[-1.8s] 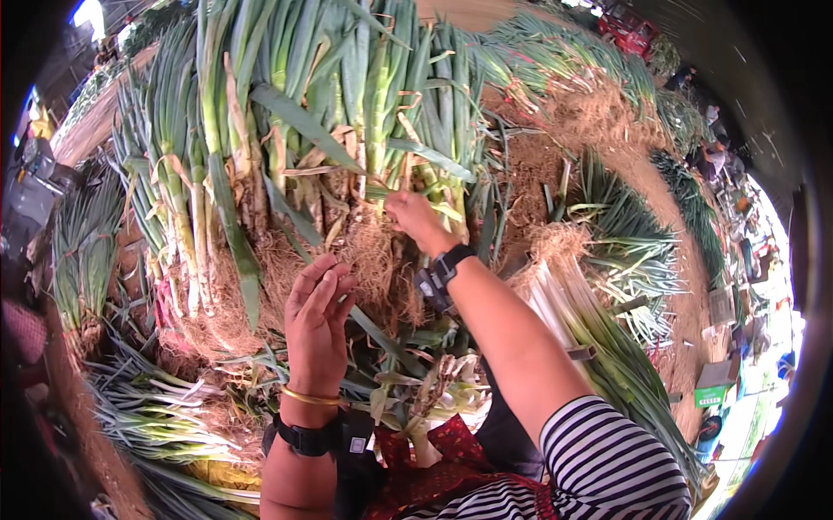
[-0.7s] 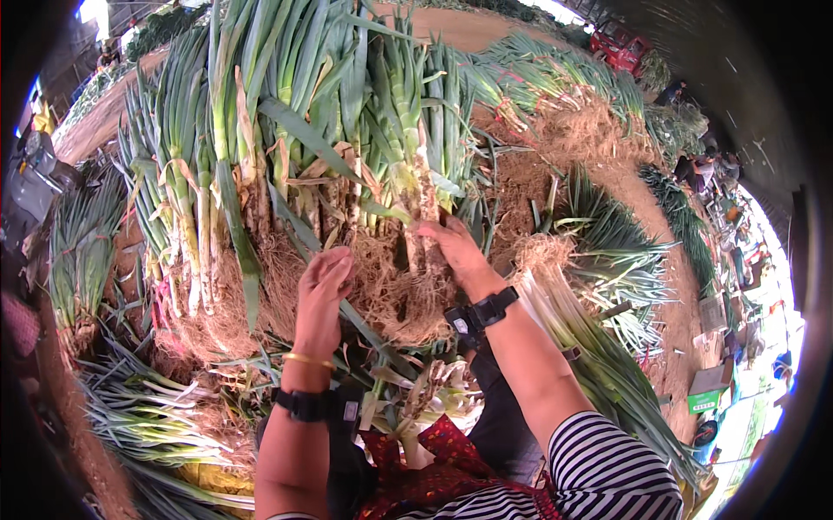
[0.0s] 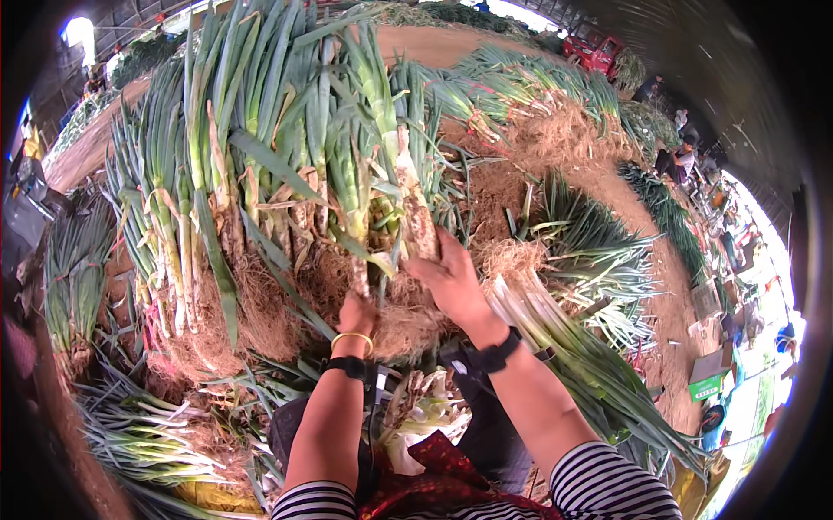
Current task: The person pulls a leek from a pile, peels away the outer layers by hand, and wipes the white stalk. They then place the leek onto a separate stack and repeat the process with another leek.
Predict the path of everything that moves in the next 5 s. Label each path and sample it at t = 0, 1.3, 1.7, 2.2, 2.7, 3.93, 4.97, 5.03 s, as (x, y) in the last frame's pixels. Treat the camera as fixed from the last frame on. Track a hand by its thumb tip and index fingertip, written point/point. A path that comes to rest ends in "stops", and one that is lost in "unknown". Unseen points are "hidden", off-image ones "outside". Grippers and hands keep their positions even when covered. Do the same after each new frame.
leek with long roots: (394, 149) (212, 373) (159, 381) (248, 392) (242, 393) (184, 345) (172, 392) (170, 391)
thick leek with bushy roots: (351, 201) (361, 250) stops
left hand: (368, 297)/(361, 293) (274, 357)/(223, 342) (147, 359)/(113, 340) (264, 403)/(221, 346) (219, 379)/(255, 350) (108, 266)/(131, 269) (101, 295)/(116, 307) (106, 294)/(122, 305)
right hand: (410, 260)/(416, 241) (401, 379)/(397, 379) (434, 414)/(436, 403) (299, 401)/(287, 402) (397, 382)/(383, 407) (486, 508)/(495, 498) (391, 445)/(376, 439) (385, 449)/(374, 440)

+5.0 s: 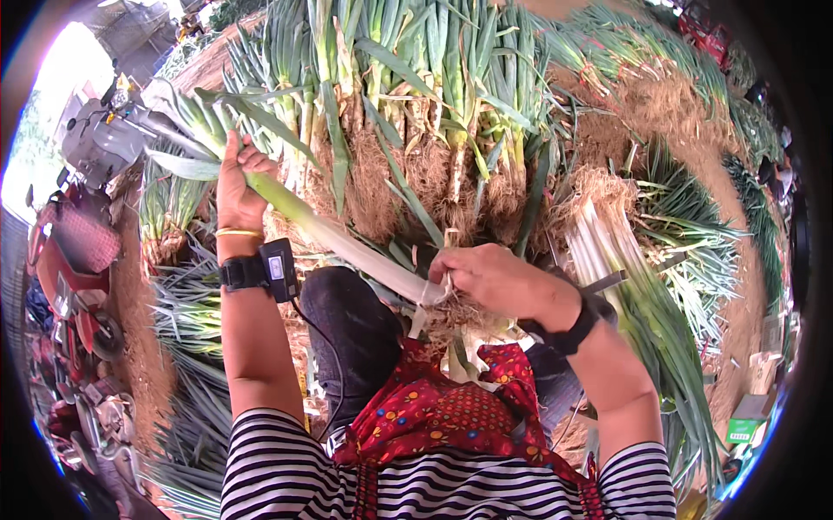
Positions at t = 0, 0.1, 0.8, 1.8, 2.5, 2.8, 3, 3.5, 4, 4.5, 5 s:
leek with long roots: (273, 192) (271, 194) (246, 188) (346, 219) (275, 202) (303, 204) (315, 204) (323, 227) (276, 215) (216, 223) (241, 221)
left hand: (226, 133)/(239, 141) (231, 134)/(244, 142) (206, 145)/(218, 154) (314, 195)/(325, 184) (257, 175)/(256, 150) (330, 186)/(306, 147) (350, 189)/(321, 147) (315, 204)/(337, 154) (203, 170)/(239, 138) (158, 180)/(181, 150) (159, 192)/(187, 167)
right hand: (454, 280)/(442, 276) (449, 283)/(440, 276) (514, 379)/(512, 360) (440, 165)/(422, 176) (418, 242)/(427, 197) (359, 228)/(367, 206) (377, 223)/(378, 215) (414, 220)/(414, 222) (493, 253)/(485, 258) (522, 328)/(520, 326) (452, 269)/(457, 213)

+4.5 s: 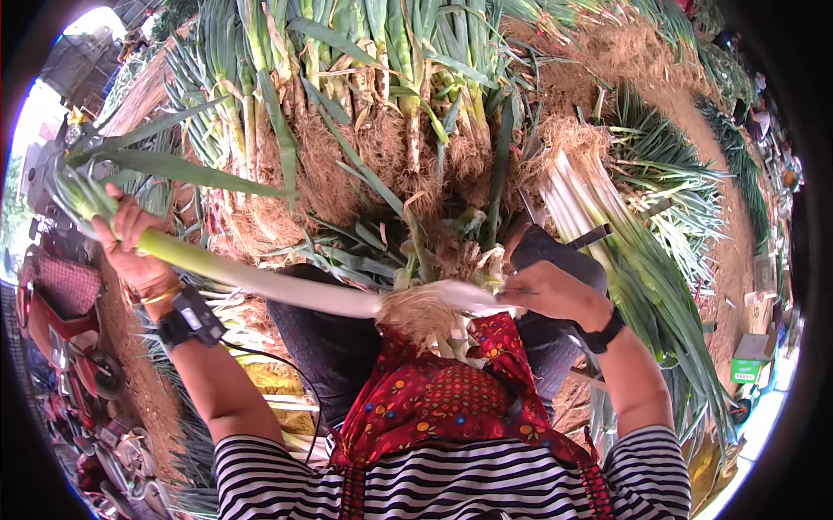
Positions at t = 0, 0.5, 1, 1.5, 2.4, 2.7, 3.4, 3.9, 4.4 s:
leek with long roots: (167, 247) (179, 247) (174, 291) (136, 392) (188, 298) hidden hidden hidden hidden
thick leek with bushy roots: (410, 94) (410, 94) (410, 94) (410, 94) (410, 94) (410, 94) (410, 81) (435, 130) (433, 129)
left hand: (99, 222)/(113, 183) (103, 232)/(124, 198) (173, 271)/(169, 252) (120, 377)/(126, 378) (224, 307)/(214, 292) (287, 172)/(282, 147) (318, 145)/(329, 139) (395, 95)/(421, 91) (400, 92)/(440, 72)
right hand: (504, 303)/(501, 299) (409, 257)/(403, 193) (367, 315)/(361, 289) (444, 272)/(442, 265) (430, 226)/(437, 227) (427, 156)/(434, 155) (415, 129)/(438, 119) (465, 274)/(482, 224) (475, 194)/(468, 184)

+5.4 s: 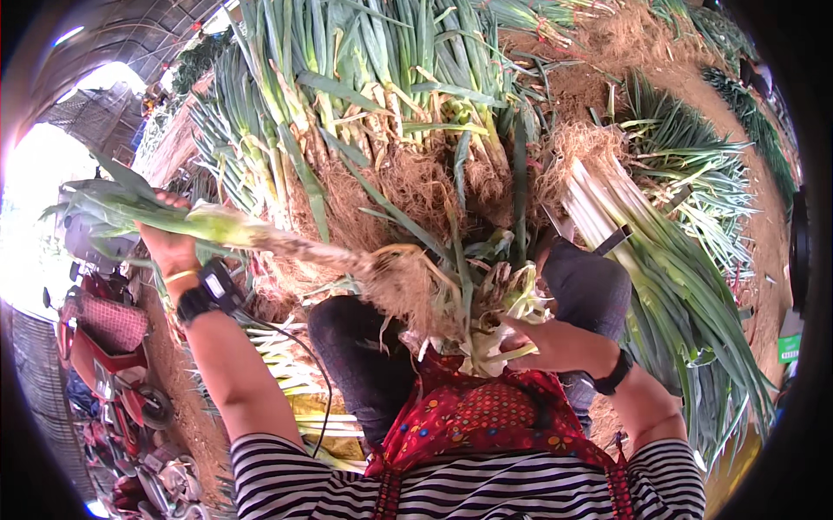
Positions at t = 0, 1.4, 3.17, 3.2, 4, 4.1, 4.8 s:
thick leek with bushy roots: (215, 225) (259, 277) (265, 269) (268, 267) (278, 250) (279, 251) (236, 261)
left hand: (142, 202)/(159, 191) (216, 236)/(222, 240) (220, 258)/(249, 240) (226, 255)/(255, 236) (273, 222)/(254, 209) (267, 221)/(251, 211) (191, 226)/(188, 231)
right hand: (512, 355)/(510, 330) (499, 447)/(512, 433) (426, 266)/(420, 234) (408, 270)/(400, 235) (380, 274)/(386, 268) (387, 273)/(394, 267) (505, 336)/(515, 325)

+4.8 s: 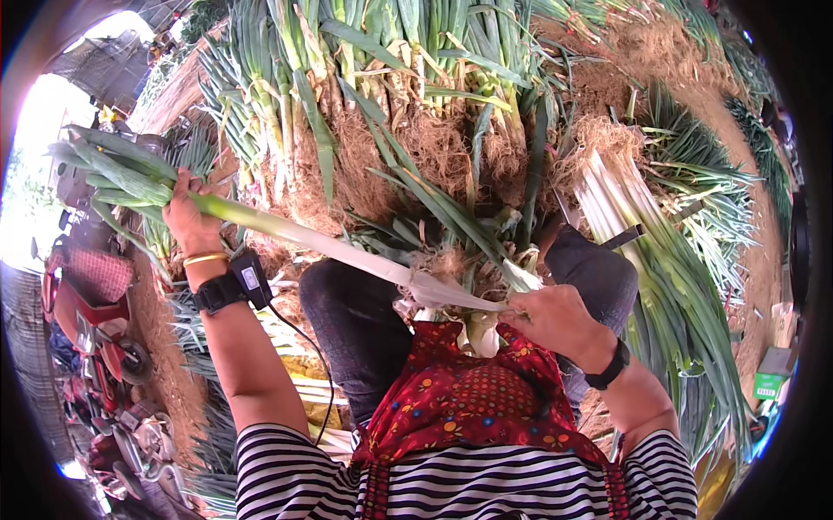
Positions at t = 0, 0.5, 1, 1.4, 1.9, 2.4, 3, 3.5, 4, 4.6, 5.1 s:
thick leek with bushy roots: (228, 211) (230, 221) (271, 243) (271, 243) (230, 237) (240, 237) (255, 229) (224, 248) (206, 263) (160, 328) (285, 377)
left hand: (183, 169)/(179, 174) (191, 185)/(184, 181) (238, 213)/(224, 182) (228, 212)/(215, 179) (160, 203)/(160, 201) (237, 208)/(241, 213) (234, 207)/(238, 194) (203, 223)/(214, 239) (189, 240)/(194, 239) (145, 309)/(152, 318) (327, 369)/(331, 367)
right hand: (513, 319)/(524, 308) (404, 269)/(409, 206) (344, 229)/(352, 274) (373, 210)/(358, 222) (443, 294)/(434, 244) (444, 281)/(447, 245) (456, 318)/(454, 313) (510, 331)/(499, 302) (406, 303)/(406, 281) (532, 296)/(514, 263) (466, 304)/(473, 299)

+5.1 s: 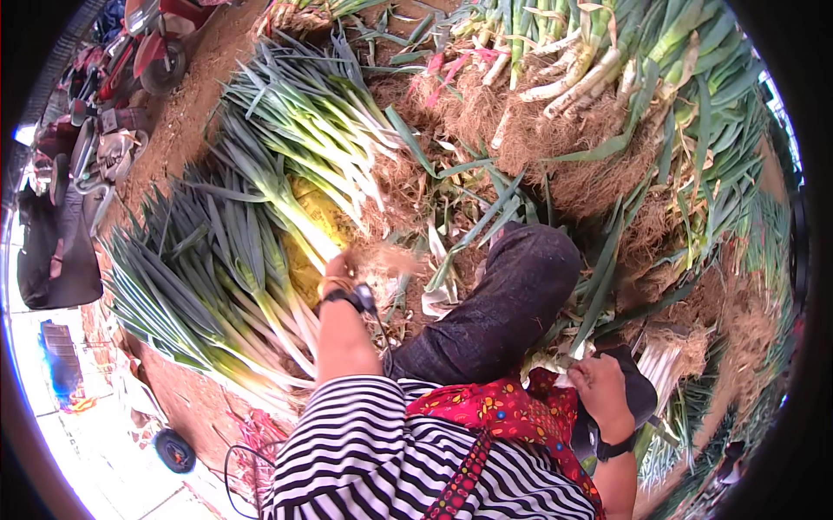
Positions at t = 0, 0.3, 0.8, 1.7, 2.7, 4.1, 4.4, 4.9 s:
thick leek with bushy roots: (297, 218) (303, 225) (326, 148) hidden hidden hidden hidden hidden
slender leek: hidden hidden hidden (687, 173) (698, 307) (664, 188) (616, 106) (724, 214)
left hand: (346, 251)/(351, 253) (340, 268)/(339, 271) (436, 107)/(422, 92) (659, 199)/(651, 189) (709, 319)/(717, 295) (700, 156)/(694, 158) (650, 72)/(641, 74) (753, 162)/(750, 177)
right hand: (576, 371)/(581, 371) (573, 367)/(574, 366) (610, 300)/(618, 314) (663, 190)/(662, 192) (608, 396)/(638, 372) (675, 429)/(675, 414) (634, 464)/(641, 450) (691, 354)/(713, 337)

